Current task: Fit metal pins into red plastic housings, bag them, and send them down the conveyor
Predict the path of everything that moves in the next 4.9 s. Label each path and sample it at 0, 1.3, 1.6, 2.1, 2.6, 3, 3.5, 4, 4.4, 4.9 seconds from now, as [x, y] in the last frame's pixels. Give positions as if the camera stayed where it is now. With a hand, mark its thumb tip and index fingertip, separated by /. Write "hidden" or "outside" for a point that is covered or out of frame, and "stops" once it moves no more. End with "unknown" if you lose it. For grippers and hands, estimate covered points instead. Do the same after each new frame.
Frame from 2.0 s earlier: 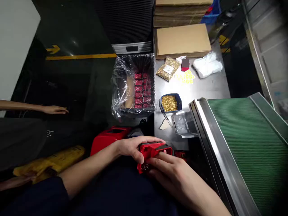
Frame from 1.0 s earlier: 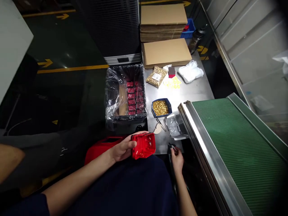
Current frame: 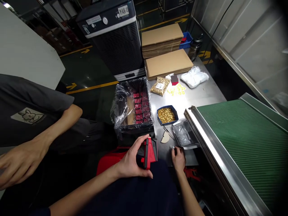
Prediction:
red plastic housing with black trim: [149, 153] [148, 139] [148, 138] [160, 145] [160, 158] [157, 143] [157, 146] [154, 151] [151, 151] [148, 150]
small metal nail clipper: [175, 149] [155, 150] [156, 147] [182, 154] [178, 180] [176, 167] [170, 162] [174, 159] [170, 156] [156, 154]
left hand: [153, 178]/[148, 135] [146, 134]/[147, 131] [147, 132]/[148, 129] [158, 157]/[156, 132] [157, 171]/[161, 144] [150, 152]/[159, 134] [155, 149]/[160, 133] [153, 149]/[161, 141] [150, 162]/[157, 144] [146, 168]/[155, 143]
right hand: [174, 149]/[175, 148] [148, 152]/[149, 148] [148, 147]/[147, 146] [176, 155]/[170, 154] [165, 171]/[161, 172] [166, 159]/[164, 162] [159, 153]/[157, 159] [165, 157]/[163, 155] [168, 162]/[170, 153] [159, 162]/[156, 149]

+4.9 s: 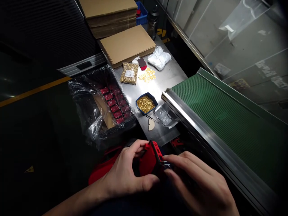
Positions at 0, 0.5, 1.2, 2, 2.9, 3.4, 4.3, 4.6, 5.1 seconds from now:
red plastic housing with black trim: [151, 160] [150, 161] [148, 160] [148, 152] [144, 145] [126, 147] [127, 146] stops
small metal nail clipper: [166, 164] [166, 166] [165, 166] [163, 179] [144, 174] [163, 155] [159, 153] [160, 153] [163, 153]
left hand: [159, 183]/[154, 147] [159, 184]/[154, 147] [156, 182]/[152, 144] [157, 175]/[148, 137] [135, 142]/[148, 144] [109, 152]/[132, 132] [108, 154]/[135, 132] [112, 157]/[137, 130] [110, 158]/[135, 128]
right hand: [172, 171]/[165, 160] [173, 174]/[164, 163] [172, 172]/[161, 164] [163, 178]/[156, 177] [154, 170]/[145, 170] [162, 161]/[161, 155] [159, 162]/[158, 154] [160, 162]/[157, 154] [161, 162]/[157, 155]

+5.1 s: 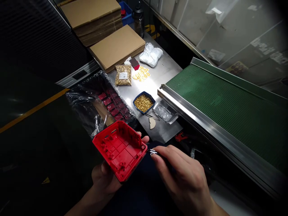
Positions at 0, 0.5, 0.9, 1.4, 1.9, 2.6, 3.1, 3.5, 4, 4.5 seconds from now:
red plastic housing with black trim: [120, 150] [126, 144] [138, 146] [138, 146] [136, 150] [130, 146] [125, 146] [129, 138] [128, 138] [130, 137]
small metal nail clipper: [153, 152] [164, 141] [163, 135] hidden hidden hidden [157, 133] stops
beige half-round pad: [152, 124] [152, 124] [152, 124] [152, 124] [150, 124] [159, 129] [164, 160] [156, 150] [152, 152] [153, 150]
left hand: [100, 165]/[126, 130] [109, 152]/[133, 129] [123, 146]/[144, 132] [131, 139]/[147, 137] [126, 141]/[143, 135] [120, 137]/[141, 134] [108, 138]/[133, 133] [111, 135]/[134, 128] [109, 137]/[134, 125] [110, 135]/[134, 125]
right hand: [156, 161]/[151, 154] [164, 146]/[162, 141] [164, 135]/[163, 135] [152, 121]/[153, 119] [150, 121]/[152, 118] [152, 133]/[153, 131] [153, 162]/[153, 160] [144, 152]/[148, 149] [140, 153]/[146, 149] [143, 149]/[148, 147]

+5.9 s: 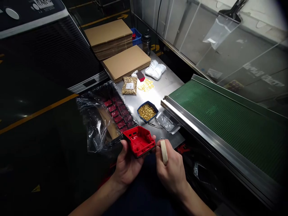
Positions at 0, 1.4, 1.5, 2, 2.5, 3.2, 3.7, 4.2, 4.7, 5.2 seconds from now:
red plastic housing with black trim: [140, 141] [144, 140] [143, 139] [129, 146] [138, 158] [143, 166] [143, 169] [145, 169] [145, 171] [145, 172]
beige half-round pad: [164, 152] [160, 155] [157, 154] [175, 157] [170, 155] [157, 177] [157, 172] [154, 173] [154, 176] [156, 177]
left hand: [122, 138]/[143, 132] [142, 160]/[145, 137] [145, 153]/[149, 141] [119, 147]/[135, 128] [130, 141]/[145, 140] [139, 143]/[151, 149] [139, 144]/[151, 151] [142, 144]/[154, 153] [141, 146]/[153, 153] [141, 147]/[153, 155]
right hand: [158, 148]/[157, 151] [156, 140]/[153, 144] [153, 140]/[150, 143] [180, 142]/[166, 142] [169, 153]/[166, 145] [160, 181]/[159, 183] [159, 178]/[160, 185] [160, 181]/[160, 185] stops

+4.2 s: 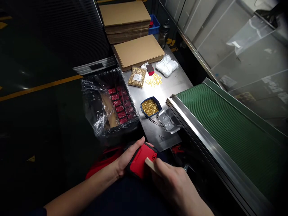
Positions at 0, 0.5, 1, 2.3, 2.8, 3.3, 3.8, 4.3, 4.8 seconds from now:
red plastic housing with black trim: [143, 160] [142, 162] [142, 163] [142, 164] [141, 163] [142, 162] [141, 162] [140, 160] [128, 147]
beige half-round pad: [152, 166] [152, 169] [153, 169] [155, 165] [152, 164] [149, 168] [148, 171] [151, 168] [160, 144]
left hand: [143, 136]/[153, 147] [143, 138]/[153, 147] [142, 139]/[153, 149] [143, 140]/[152, 150] [142, 140]/[151, 150] [143, 140]/[152, 149] [143, 139]/[151, 148] [141, 137]/[149, 146] [128, 132]/[136, 135]
right hand: [157, 174]/[156, 178] [156, 175]/[155, 180] [156, 175]/[155, 180] [157, 173]/[158, 178] [158, 174]/[161, 179] [157, 177]/[161, 182] [156, 175]/[157, 180] [152, 171]/[155, 174] [159, 137]/[159, 141]

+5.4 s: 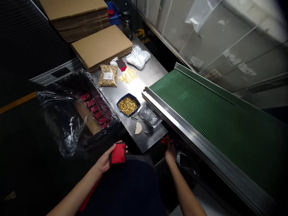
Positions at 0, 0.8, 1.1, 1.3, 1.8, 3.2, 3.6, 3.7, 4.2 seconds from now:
red plastic housing with black trim: [118, 154] [124, 170] [121, 181] [115, 197] [122, 183] [129, 175] [138, 158] [143, 152] [143, 145]
orange air blow gun: [166, 141] [152, 171] [147, 171] [151, 169] [160, 167] hidden [167, 142] stops
left hand: [118, 145]/[122, 141] [123, 164]/[122, 159] [121, 175]/[122, 168] [113, 188]/[120, 182] [116, 177]/[123, 164] [128, 168]/[130, 165] [138, 152]/[139, 150] [142, 145]/[143, 144] [141, 141]/[140, 139]
right hand: [169, 150]/[167, 142] [157, 173]/[156, 170] [152, 179]/[153, 173] [156, 181]/[157, 173] [162, 175]/[162, 171] unknown

